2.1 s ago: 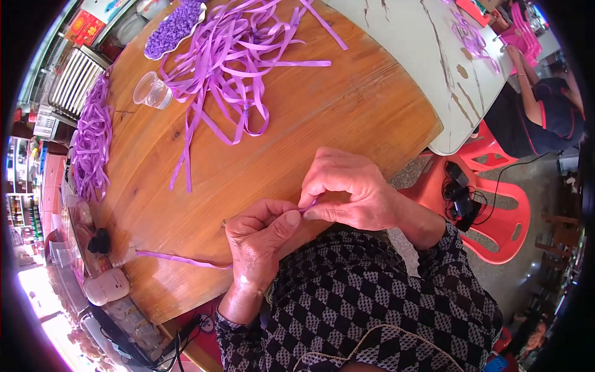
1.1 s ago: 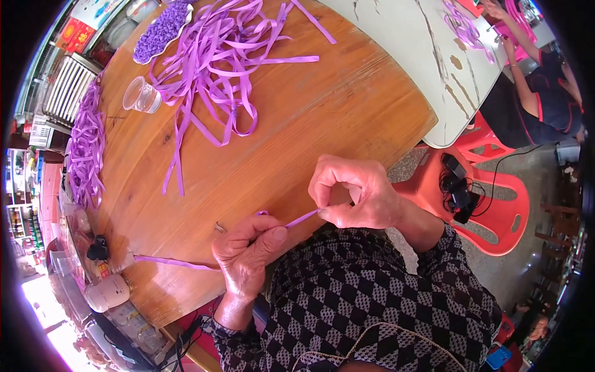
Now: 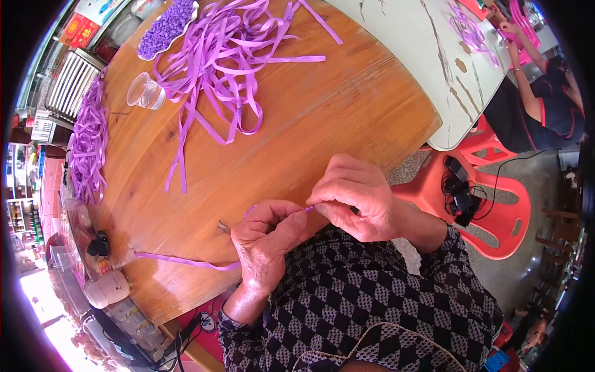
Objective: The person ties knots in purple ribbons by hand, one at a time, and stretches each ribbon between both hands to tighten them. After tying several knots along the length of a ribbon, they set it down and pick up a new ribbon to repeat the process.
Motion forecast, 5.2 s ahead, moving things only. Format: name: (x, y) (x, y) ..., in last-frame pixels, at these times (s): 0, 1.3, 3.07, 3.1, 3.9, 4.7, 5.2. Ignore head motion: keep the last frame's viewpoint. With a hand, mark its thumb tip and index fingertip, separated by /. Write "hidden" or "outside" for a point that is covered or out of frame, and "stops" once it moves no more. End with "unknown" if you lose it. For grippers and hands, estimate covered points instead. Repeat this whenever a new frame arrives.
purple ribbon: (235, 266) (236, 266) (220, 260) (220, 261) (275, 191) (258, 199) (260, 210)
left hand: (298, 213)/(299, 212) (309, 236)/(308, 232) (279, 234)/(277, 223) (279, 232)/(277, 224) (127, 277)/(135, 285) (124, 263)/(126, 257) (202, 225)/(200, 211)
right hand: (320, 206)/(316, 197) (325, 235)/(329, 226) (293, 233)/(286, 226) (295, 233)/(288, 227) (447, 93)/(444, 85) (437, 94)/(426, 82) (315, 179)/(306, 159)

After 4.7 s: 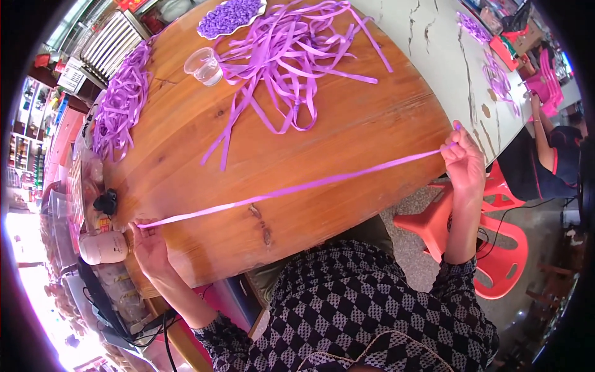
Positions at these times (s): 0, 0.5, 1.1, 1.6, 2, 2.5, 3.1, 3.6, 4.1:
purple ribbon: (297, 189) (305, 196) (308, 198) (300, 200) (301, 201) (296, 203) (295, 203) (292, 204) (289, 198)
left hand: (130, 226)/(134, 220) (242, 200)/(243, 186) (305, 216)/(306, 203) (308, 220)/(305, 210) (305, 218)/(302, 210) (306, 221)/(301, 214) (306, 227)/(300, 220) (308, 230)/(301, 225) (301, 223)/(299, 216)
right hand: (463, 131)/(456, 120) (360, 178)/(356, 160) (320, 210)/(322, 195) (319, 215)/(320, 205) (315, 213)/(317, 205) (316, 215)/(317, 209) (317, 221)/(317, 214) (317, 227)/(321, 222) (314, 221)/(316, 215)

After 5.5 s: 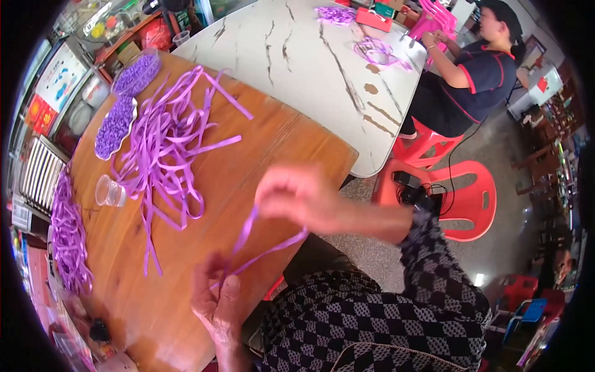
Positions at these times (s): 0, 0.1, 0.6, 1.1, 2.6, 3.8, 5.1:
purple ribbon: (244, 267) (242, 275) (326, 82) (330, 89) stops
purple ribbon: hidden hidden hidden (193, 152) (206, 335) (211, 295) (219, 296)
left hand: (231, 277)/(222, 258) (219, 278)/(196, 253) (206, 275)/(193, 262) (209, 285)/(211, 288) (146, 315)/(160, 314) (223, 291)/(208, 270) (220, 293)/(212, 287)
right hand: (265, 203)/(264, 198) (294, 111)/(292, 105) (303, 52)/(297, 49) (207, 149)/(203, 143) (262, 261)/(268, 254) (240, 285)/(230, 284) (221, 281)/(225, 285)

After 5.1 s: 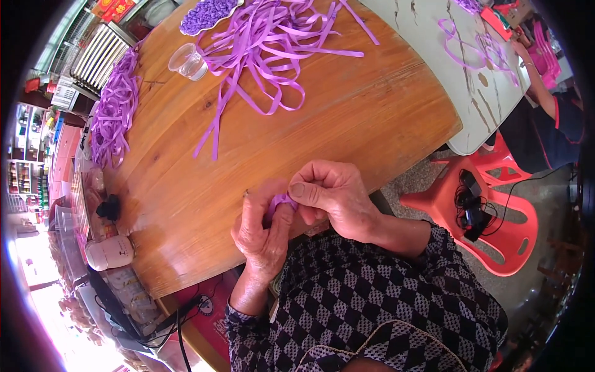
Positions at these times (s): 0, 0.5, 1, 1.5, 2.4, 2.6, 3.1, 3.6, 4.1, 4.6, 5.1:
purple ribbon: (281, 203) (287, 199) (289, 189) (297, 191) (214, 194) (164, 158) (209, 159) (208, 164) stops
left hand: (282, 201)/(277, 190) (279, 198)/(282, 196) (288, 188)/(293, 186) (289, 192)/(293, 185) (204, 202)/(199, 186) (139, 158)/(133, 151) (173, 147)/(165, 122) (304, 195)/(300, 179) (305, 193)/(298, 185) (298, 198)/(296, 187) (296, 199)/(295, 192)
right hand: (295, 185)/(295, 192) (300, 206)/(298, 201) (307, 194)/(309, 185) (308, 199)/(306, 188) (334, 170)/(339, 168) (318, 185)/(323, 181) (316, 177)/(322, 173) (320, 177)/(321, 172) (315, 189)/(315, 179) (328, 186)/(320, 181) (324, 196)/(316, 189)

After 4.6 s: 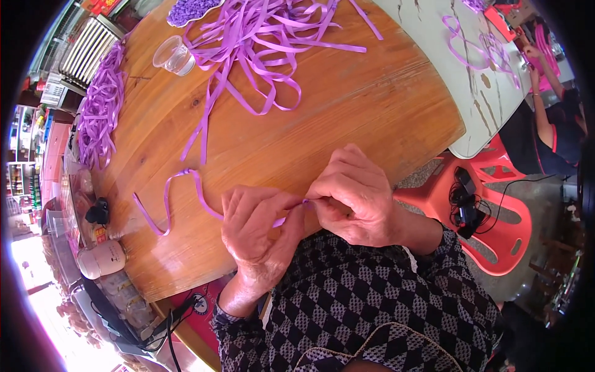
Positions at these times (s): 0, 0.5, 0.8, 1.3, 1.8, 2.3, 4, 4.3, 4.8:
purple ribbon: (197, 177) (199, 175) (197, 176) (198, 177) (197, 177) (198, 174) (198, 176) (210, 174) (211, 169)
left hand: (294, 208)/(292, 197) (291, 207)/(291, 200) (290, 212)/(290, 204) (292, 212)/(291, 204) (288, 216)/(289, 210) (291, 211)/(286, 207) (281, 221)/(285, 217) (292, 209)/(291, 202) (288, 209)/(282, 213)
right hand: (326, 195)/(318, 192) (321, 205)/(314, 199) (318, 206)/(312, 199) (317, 208)/(306, 203) (310, 204)/(307, 198) (311, 199)/(306, 200) (299, 212)/(299, 211) (313, 195)/(308, 194) (308, 206)/(306, 197)

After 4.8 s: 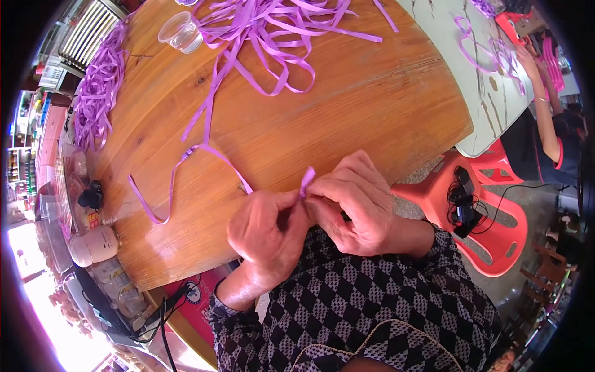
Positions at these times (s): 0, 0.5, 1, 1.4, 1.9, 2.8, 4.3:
left hand: (294, 197)/(288, 201) (296, 200)/(293, 190) (292, 192)/(289, 190) (295, 192)/(300, 195) (294, 190)/(293, 188) (304, 199)/(300, 185) (297, 207)/(288, 205)
right hand: (315, 194)/(316, 184) (319, 190)/(316, 189) (317, 191)/(315, 188) (322, 188)/(320, 191) (319, 188)/(314, 183) (324, 190)/(319, 184) (320, 209)/(325, 202)

